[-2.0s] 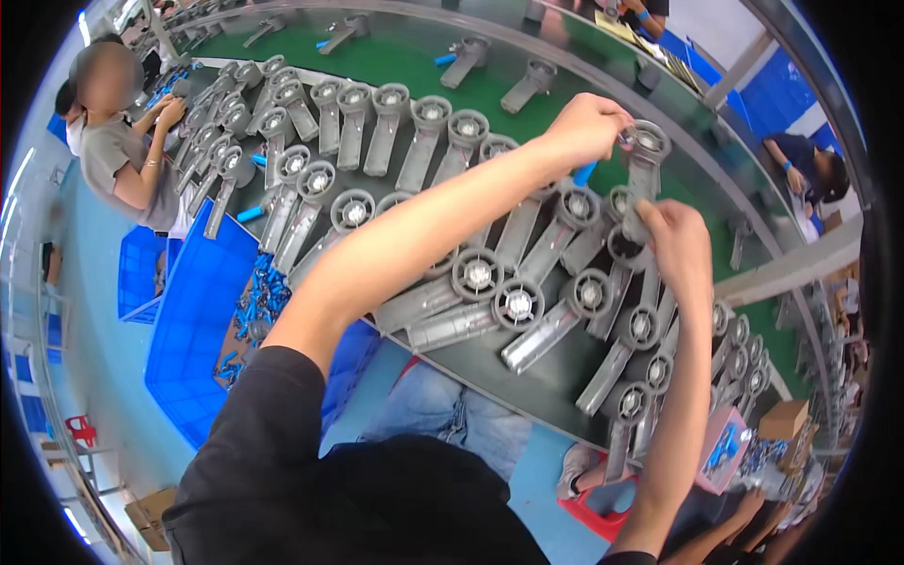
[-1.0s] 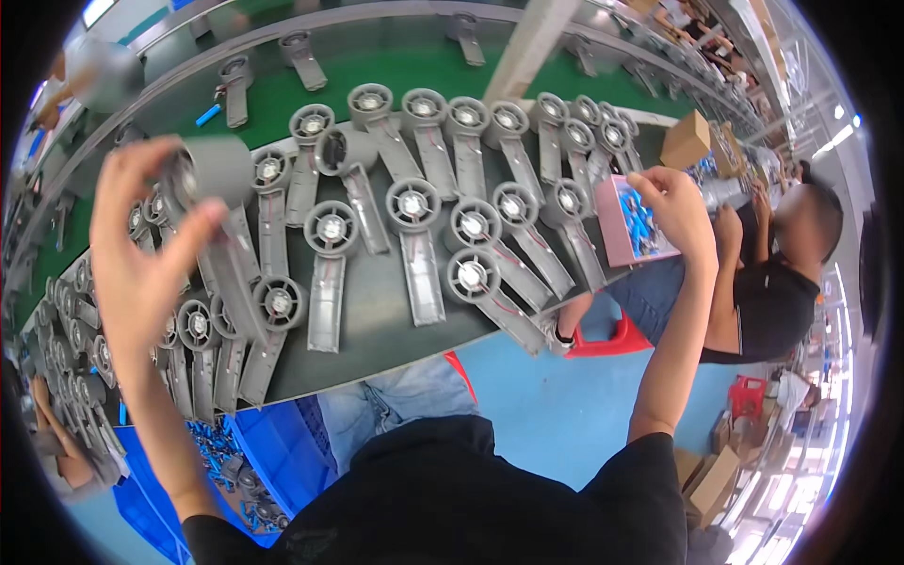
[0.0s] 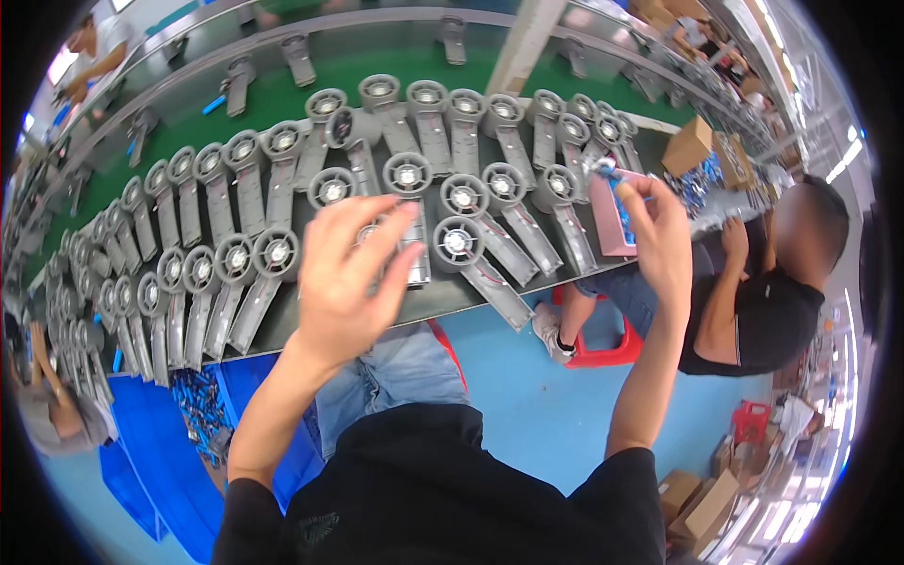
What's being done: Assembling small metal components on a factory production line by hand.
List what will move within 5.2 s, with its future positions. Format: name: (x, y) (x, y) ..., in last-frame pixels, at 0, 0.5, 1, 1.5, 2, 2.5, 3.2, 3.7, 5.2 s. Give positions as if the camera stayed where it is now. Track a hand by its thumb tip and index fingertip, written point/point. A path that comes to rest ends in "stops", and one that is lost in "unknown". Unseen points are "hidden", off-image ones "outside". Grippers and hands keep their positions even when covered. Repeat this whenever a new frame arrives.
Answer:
grey fan housing: (370, 254) (370, 254) (370, 254) (370, 254) (370, 254) (370, 254) (370, 254) (370, 254) (367, 279)
blue battery with circuit board: (610, 178) (406, 246) (372, 290) (315, 341) (337, 298) (355, 290) (353, 299) (354, 304) (353, 296)
left hand: (400, 249)/(410, 210) (374, 303)/(348, 247) (334, 289)/(311, 234) (303, 308)/(322, 278) (343, 289)/(334, 260) (348, 292)/(347, 271) (345, 294)/(352, 270) (348, 295)/(355, 271) (349, 283)/(349, 272)
right hand: (624, 188)/(626, 191) (428, 266)/(430, 262) (407, 315)/(417, 297) (408, 292)/(409, 273) (375, 280)/(374, 266) (373, 278)/(373, 266) (376, 281)/(378, 271) (374, 284)/(378, 274) (365, 285)/(366, 277)

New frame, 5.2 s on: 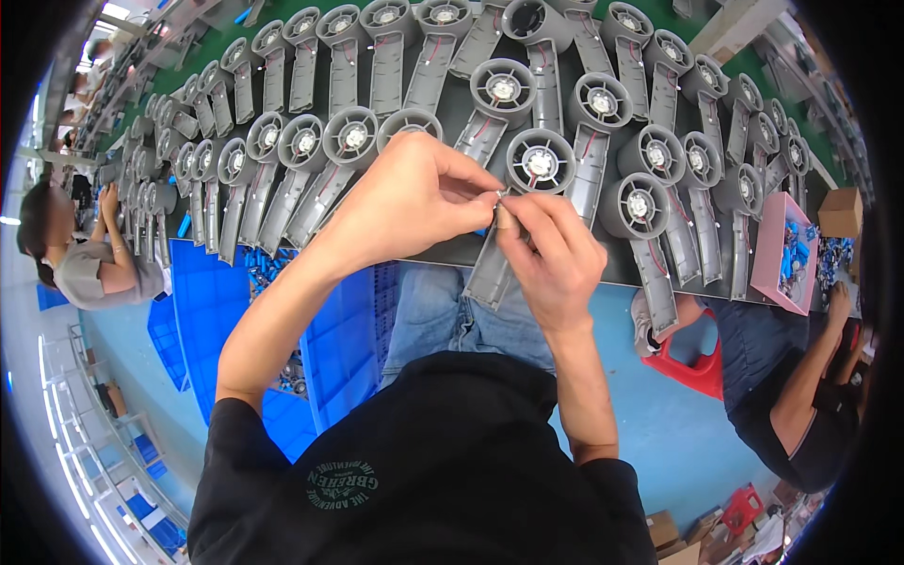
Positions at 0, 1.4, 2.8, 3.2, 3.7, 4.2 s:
grey fan housing: (520, 209) (524, 160) outside stops
grey fan housing: hidden hidden (292, 0) (532, 212) (522, 202) (522, 202)
blue battery with circuit board: (487, 219) (525, 223) hidden (274, 4) stops
blue battery with circuit board: hidden hidden hidden (790, 242) (670, 212) hidden
left hand: (490, 204)/(491, 189) (464, 178)/(477, 137) outside (520, 208)/(532, 126) (592, 251)/(634, 179) (474, 242)/(500, 212)
right hand: (506, 210)/(513, 203) (544, 262)/(544, 284) (814, 205)/(814, 216) (787, 246)/(804, 235) (717, 234)/(763, 201) (575, 237)/(585, 200)

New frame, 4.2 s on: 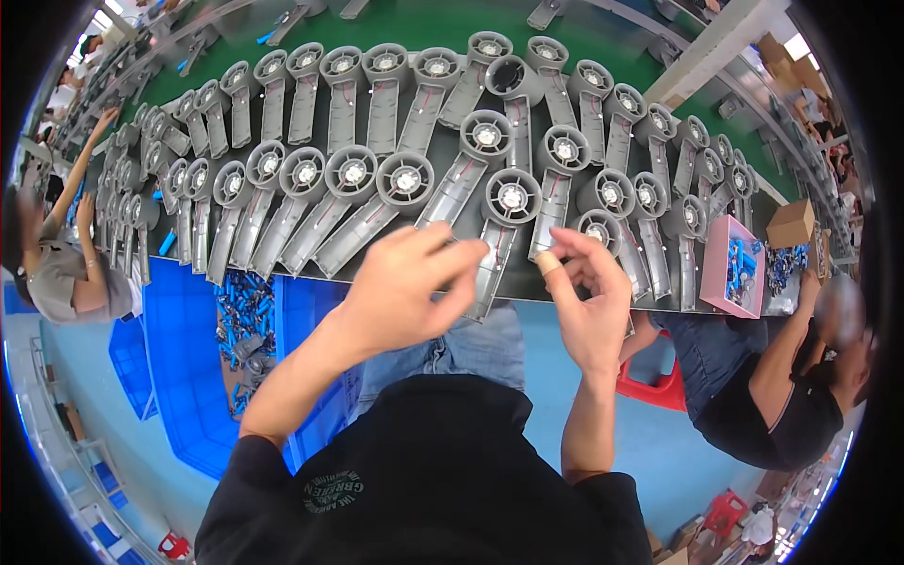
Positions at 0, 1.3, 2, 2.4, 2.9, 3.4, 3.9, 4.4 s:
grey fan housing: (501, 233) (501, 233) (501, 233) (501, 233) (498, 247) outside outside outside
grey fan housing: hidden hidden hidden hidden hidden (295, 5) (300, 10) (434, 149)
blue battery with circuit board: hidden (473, 239) (468, 276) (454, 291) (472, 230) (251, 2) (250, 48) (250, 48)
left hand: (456, 269)/(479, 244) (464, 250)/(471, 221) (460, 259)/(476, 229) (457, 258)/(474, 235) (469, 236)/(492, 217) outside outside (416, 161)/(424, 57)
right hand: (540, 264)/(548, 233) (485, 246)/(495, 233) (488, 249)/(496, 241) (486, 248)/(494, 241) (519, 297)/(517, 304) (390, 9)/(406, 20) (437, 5)/(465, 11) (757, 241)/(758, 255)

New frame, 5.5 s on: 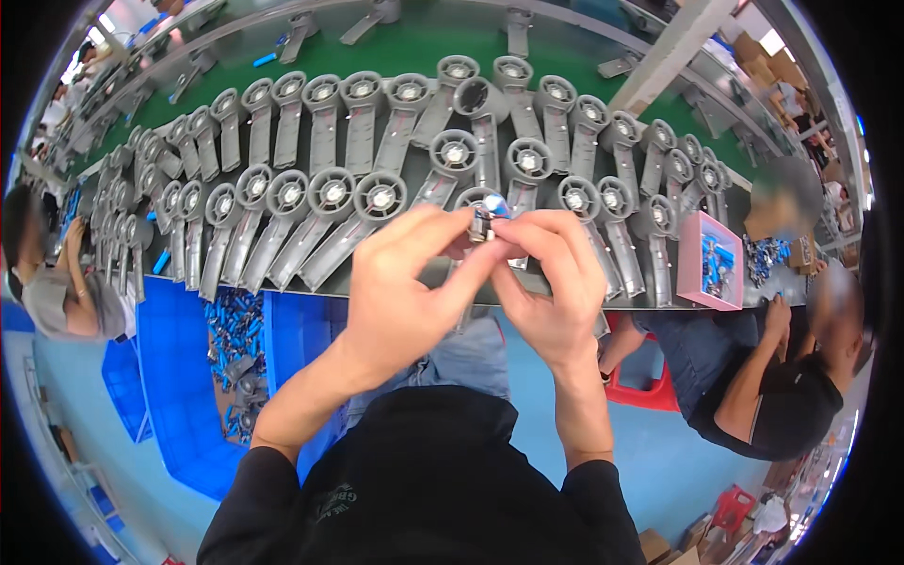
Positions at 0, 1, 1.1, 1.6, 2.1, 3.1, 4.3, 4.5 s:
grey fan housing: (475, 243) (475, 243) (475, 243) (475, 243) (475, 243) (475, 243) (372, 20) (338, 22)
blue battery with circuit board: (492, 212) (387, 271) (380, 275) (378, 281) (431, 243) (436, 296) (347, 14) hidden
left hand: (482, 249)/(483, 210) (448, 276)/(460, 249) (459, 288)/(474, 263) (467, 266)/(466, 254) (433, 257)/(436, 219) (430, 269)/(445, 241) (344, 3)/(361, 16) (328, 10)/(332, 19)
right hand: (493, 252)/(506, 224) (513, 271)/(517, 254) (522, 280)/(527, 260) (487, 284)/(495, 259) (465, 252)/(469, 239) (460, 256)/(467, 246) (395, 45)/(421, 65) (350, 40)/(370, 51)

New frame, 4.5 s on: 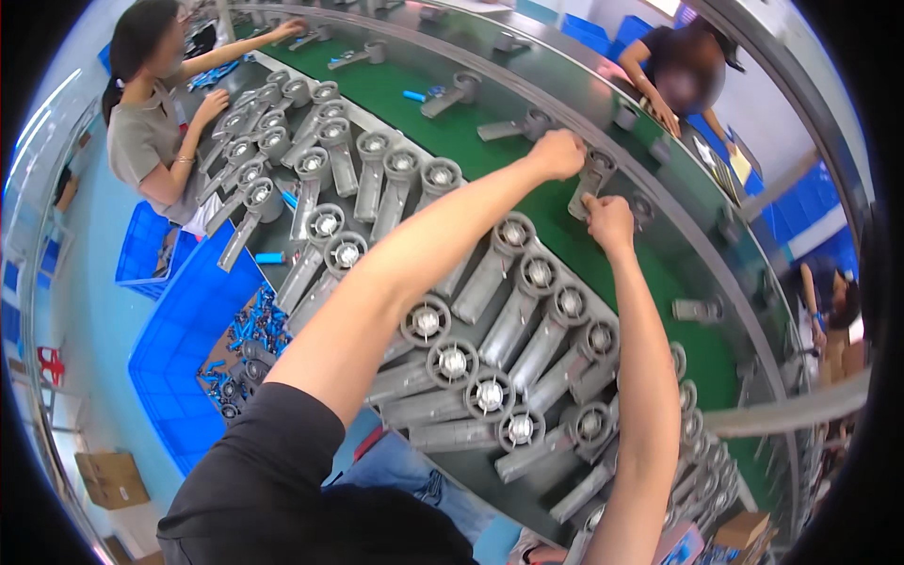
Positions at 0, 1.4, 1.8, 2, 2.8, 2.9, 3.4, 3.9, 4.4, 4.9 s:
grey fan housing: (590, 181) (562, 175) (562, 175) (562, 175) (562, 175) (562, 175) (562, 175) (562, 175) hidden hidden
grey fan housing: (518, 127) (525, 473) (534, 467) (536, 469) (543, 503) stops
blue battery with circuit board: hidden hidden (671, 549) (688, 564) (490, 490) (491, 489) (497, 485) (502, 482) (523, 480) (518, 482)
left hand: (587, 153)/(581, 161) (550, 483)/(578, 447) (556, 479)/(586, 444) (555, 486)/(585, 450) (515, 483)/(542, 469) (495, 484)/(533, 486) (523, 482)/(531, 472) (510, 476)/(535, 466) (512, 479)/(537, 474) (506, 486)/(533, 481)
right hand: (584, 200)/(589, 223) (678, 529)/(683, 531) (669, 550)/(671, 551) (700, 562)/(696, 559) (548, 500)/(551, 491) (537, 499)/(542, 492) (516, 482)/(538, 477) (528, 481)/(539, 480) stops

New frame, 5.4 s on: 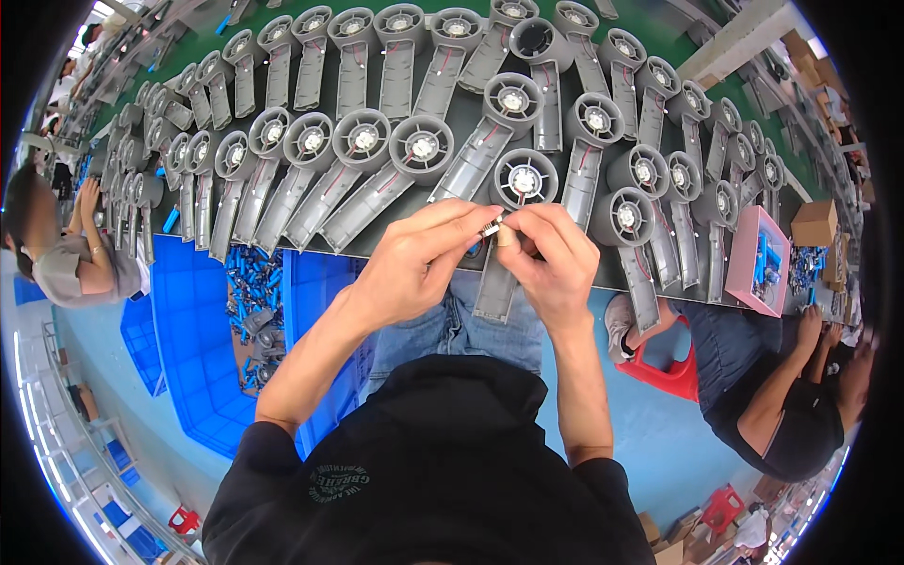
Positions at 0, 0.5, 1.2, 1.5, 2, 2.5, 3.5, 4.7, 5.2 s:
grey fan housing: (513, 223) (504, 232) outside outside outside stops
grey fan housing: hidden hidden outside outside outside outside (530, 218) stops
blue battery with circuit board: (479, 242) (502, 238) (291, 35) outside stops
blue battery with circuit board: hidden hidden hidden hidden hidden hidden (804, 238) hidden (479, 213)
left hand: (469, 237)/(493, 208) (490, 227)/(512, 201) outside outside outside outside (541, 207)/(538, 157) (497, 236)/(514, 208) (504, 214)/(506, 203)
right hand: (505, 227)/(513, 221) (515, 276)/(526, 282) outside outside outside outside (811, 237)/(801, 229) (546, 261)/(554, 245) (524, 221)/(530, 209)

